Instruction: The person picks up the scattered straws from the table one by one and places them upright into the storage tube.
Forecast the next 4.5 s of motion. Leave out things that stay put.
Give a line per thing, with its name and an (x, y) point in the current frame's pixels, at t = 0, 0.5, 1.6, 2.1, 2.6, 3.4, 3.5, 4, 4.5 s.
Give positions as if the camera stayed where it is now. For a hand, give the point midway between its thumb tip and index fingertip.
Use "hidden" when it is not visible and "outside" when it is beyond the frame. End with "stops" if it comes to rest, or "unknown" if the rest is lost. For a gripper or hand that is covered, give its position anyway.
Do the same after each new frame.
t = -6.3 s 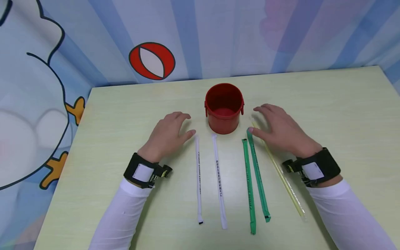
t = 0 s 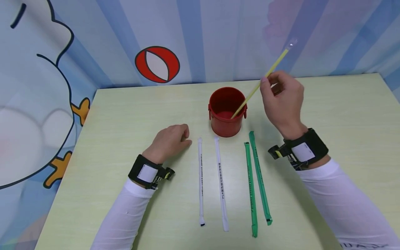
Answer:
white paper-wrapped straw: (201, 182) (201, 182) (201, 182) (201, 182) (201, 182) (194, 182) (193, 182) (194, 165) hidden
left hand: (189, 139) (189, 139) (191, 139) (195, 147) (200, 156) (195, 156) (195, 156) (192, 142) unknown
right hand: (259, 83) (256, 86) (259, 127) (259, 132) stops

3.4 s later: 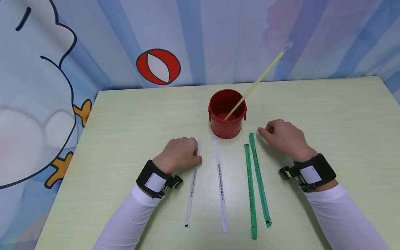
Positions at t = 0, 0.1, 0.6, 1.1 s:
white paper-wrapped straw: (194, 183) (193, 183) (194, 166) hidden
left hand: (195, 158) (195, 157) (192, 144) unknown

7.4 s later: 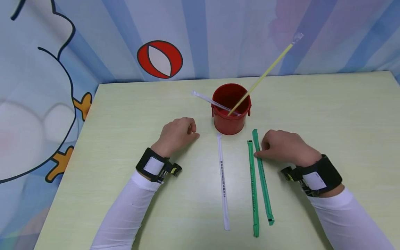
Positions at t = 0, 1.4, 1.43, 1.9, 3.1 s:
green paper-wrapped straw: (262, 176) (267, 155) (267, 154) (270, 144) (279, 115)
right hand: (258, 154) (263, 137) (263, 136) (267, 128) (279, 102)

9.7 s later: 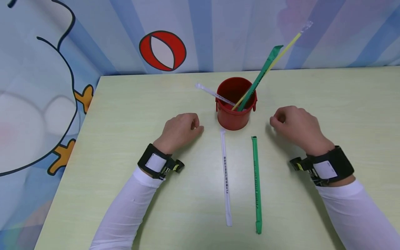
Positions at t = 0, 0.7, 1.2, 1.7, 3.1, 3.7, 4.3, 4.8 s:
white paper-wrapped straw: (226, 178) (226, 178) (226, 178) (226, 178) (214, 169) (209, 155) (204, 139) (197, 124)
left hand: (200, 129) (200, 129) (206, 133) (217, 145) (212, 144) (206, 134) (201, 120) (190, 108)

